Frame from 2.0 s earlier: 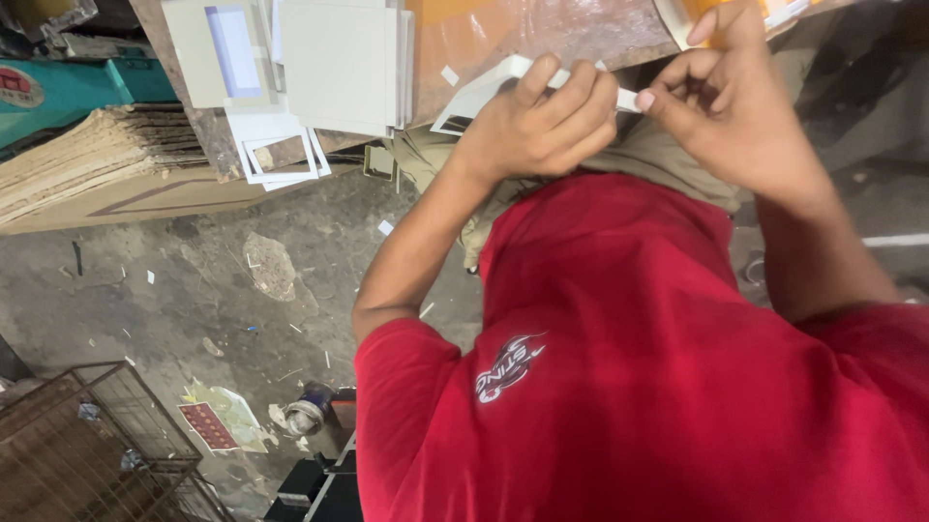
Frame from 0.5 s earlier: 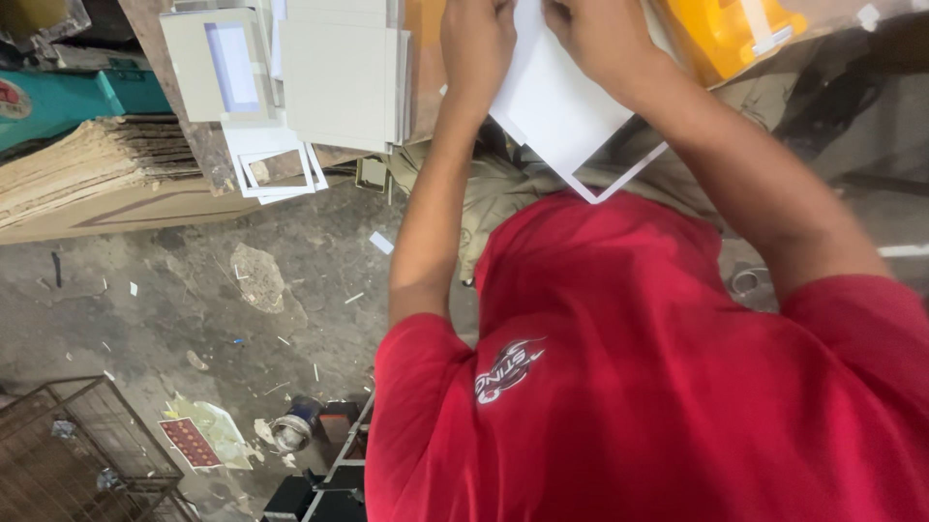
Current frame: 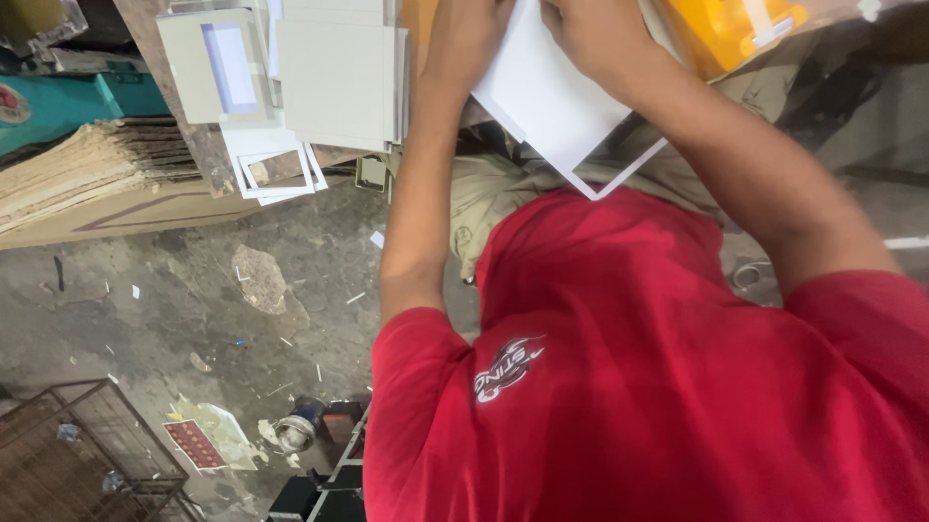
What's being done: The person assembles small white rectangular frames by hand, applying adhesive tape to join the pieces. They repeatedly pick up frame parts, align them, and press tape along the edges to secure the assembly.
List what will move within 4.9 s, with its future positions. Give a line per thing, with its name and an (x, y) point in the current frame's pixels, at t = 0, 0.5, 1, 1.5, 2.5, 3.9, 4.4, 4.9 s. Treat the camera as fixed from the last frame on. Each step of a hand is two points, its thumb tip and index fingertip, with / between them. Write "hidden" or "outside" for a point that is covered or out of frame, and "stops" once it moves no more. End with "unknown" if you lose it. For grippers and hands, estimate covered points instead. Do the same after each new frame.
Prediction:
yellow tape dispenser: (730, 26) (730, 26) (730, 26) (728, 38) (719, 31) (724, 48) (718, 46) (729, 46)
short strip of white tape: (758, 17) (758, 17) (758, 17) (763, 43) hidden hidden hidden hidden
right hand: (549, 13)/(551, 12) (563, 19)/(566, 16) (783, 32)/(786, 28) (772, 60)/(775, 58) (832, 26)/(853, 3) (770, 50)/(795, 66) (770, 37)/(771, 48) (798, 39)/(859, 17)

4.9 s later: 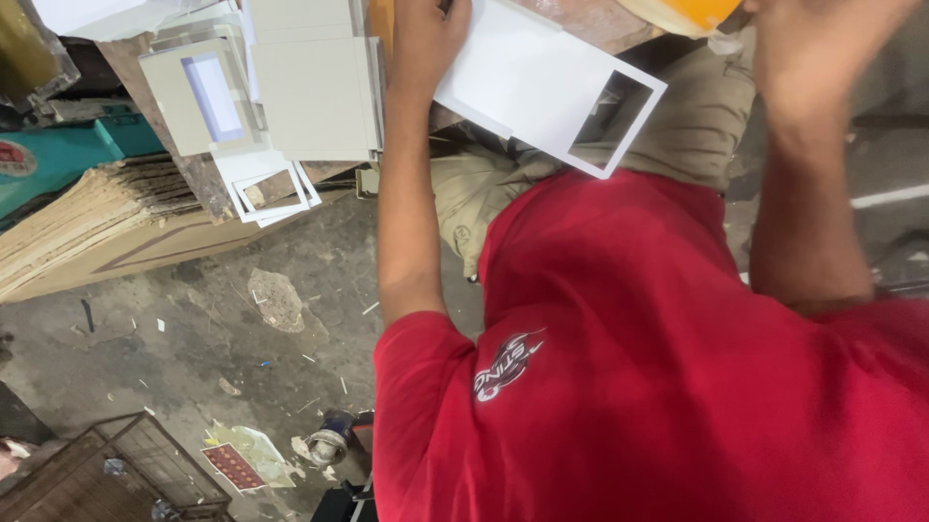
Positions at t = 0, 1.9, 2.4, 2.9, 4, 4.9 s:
white cardboard box frame with window: (544, 87) (541, 79) (541, 84) (553, 58) (535, 100) (558, 105)
yellow tape dispenser: (694, 9) outside stops
short strip of white tape: hidden hidden hidden hidden outside (585, 64)
left hand: outside/(454, 4) outside/(446, 1) outside/(444, 7) (468, 23)/outside (478, 53)/(467, 26) (532, 93)/(527, 80)
right hand: outside (786, 19)/outside unknown

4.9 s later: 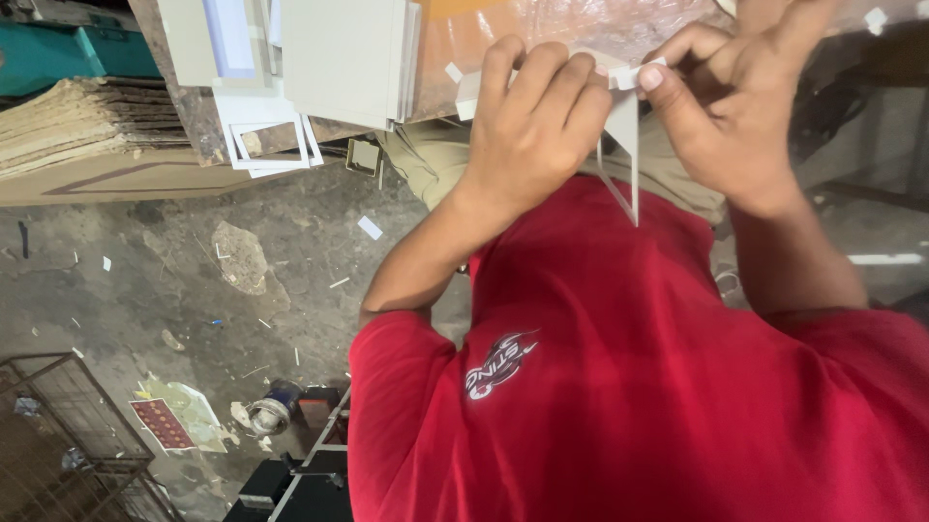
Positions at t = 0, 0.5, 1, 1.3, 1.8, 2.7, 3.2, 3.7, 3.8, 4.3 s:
white cardboard box frame with window: (607, 109) (614, 115) (612, 111) (611, 97) (575, 93) (609, 62) (590, 51) (565, 71) stops
short strip of white tape: (633, 75) (640, 75) (637, 82) (642, 84) (651, 103) hidden hidden hidden hidden hidden
left hand: (592, 91)/(594, 76) (596, 92)/(594, 84) (596, 103)/(591, 104) (596, 109)/(596, 111) (598, 111)/(602, 112) (566, 27)/(556, 29) (538, 2)/outside (526, 24)/(538, 1) (527, 23)/(533, 8) (535, 13)/(530, 12)
right hand: (663, 80)/outside (649, 81)/outside (643, 88)/outside (635, 96)/outside (627, 103)/(757, 4) (763, 11)/outside (610, 43)/outside (594, 56)/outside (595, 54)/outside (597, 44)/(602, 12)

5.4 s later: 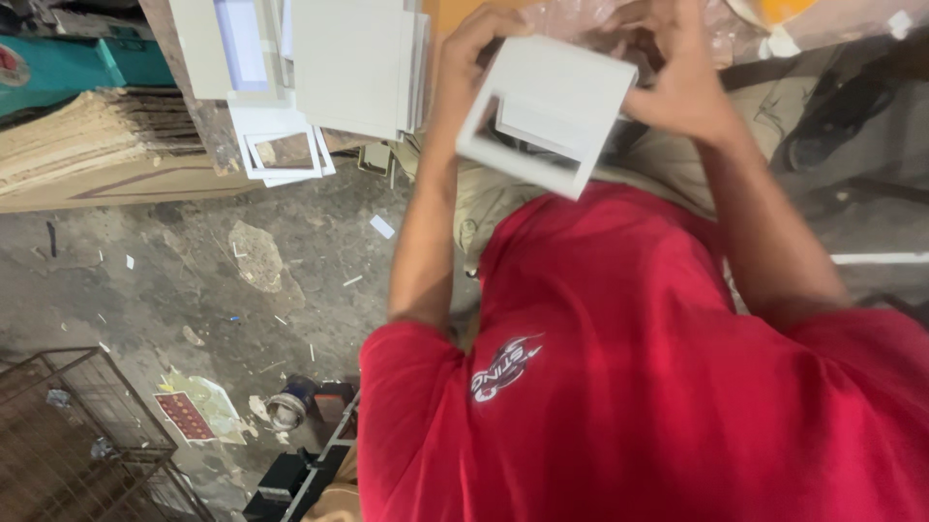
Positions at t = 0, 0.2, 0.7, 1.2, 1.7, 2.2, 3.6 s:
white cardboard box frame with window: (549, 112) (538, 136) (551, 165) (546, 169) (549, 175) (546, 177) (577, 88)
short strip of white tape: hidden hidden (698, 77) (652, 143) (641, 152) (638, 157) hidden
left hand: (521, 53)/(522, 37) (513, 69)/(514, 52) (532, 122)/(522, 95) (542, 131)/(532, 99) (555, 146)/(541, 110) (555, 141)/(542, 112) (517, 92)/(514, 45)
right hand: (604, 78)/(633, 3) (710, 53)/outside (693, 108)/(717, 48) (664, 131)/(671, 39) (645, 148)/(645, 119) (644, 157)/(643, 111) (609, 37)/(615, 23)

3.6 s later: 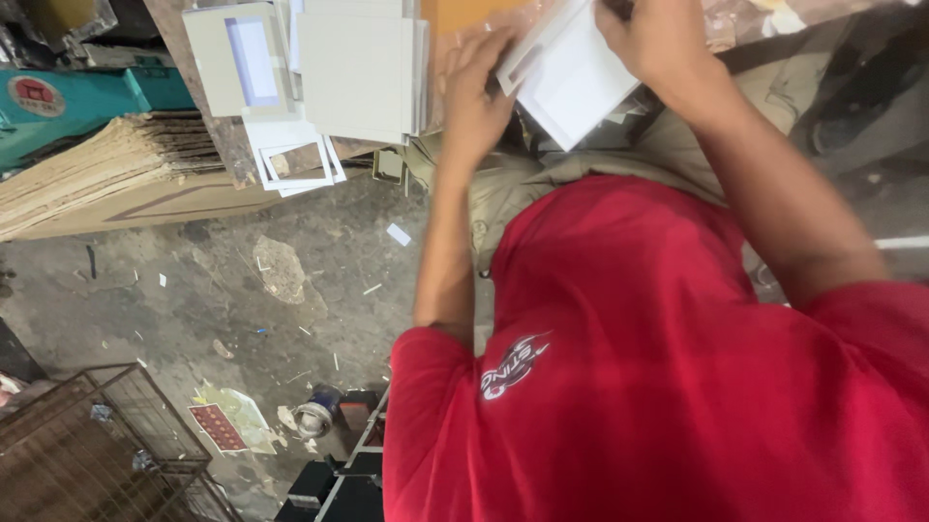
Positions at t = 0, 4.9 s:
white cardboard box frame with window: (573, 70) (565, 46)
left hand: (513, 77)/(507, 30) (554, 74)/(534, 48)

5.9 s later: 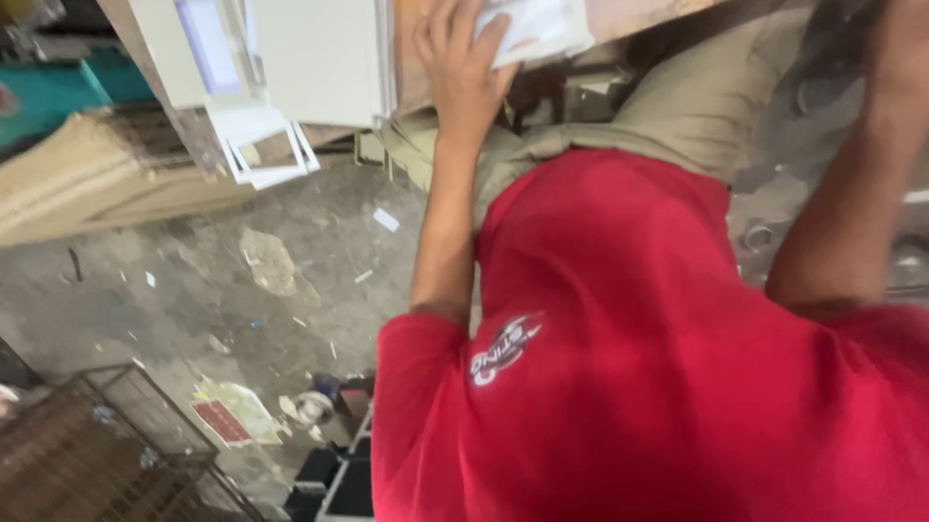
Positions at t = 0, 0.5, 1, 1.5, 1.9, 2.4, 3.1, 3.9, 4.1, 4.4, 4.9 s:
short strip of white tape: hidden (658, 56) (600, 48) (561, 53) (560, 53) (558, 51) (558, 52) hidden hidden hidden hidden
left hand: (519, 73)/(506, 35) (547, 82)/(530, 55) (550, 57)/(539, 34) (533, 52)/(530, 42) (536, 53)/(530, 43) (535, 54)/(532, 42) (538, 50)/(542, 36) (545, 43)/(545, 32) (542, 43)/(535, 21) (546, 69)/outside (554, 79)/outside
right hand: outside (668, 64)/(695, 24) (611, 49)/outside (571, 43)/outside (569, 42)/outside (565, 37)/outside (574, 47)/outside (572, 55)/outside (569, 52)/outside (571, 49)/outside (586, 60)/outside

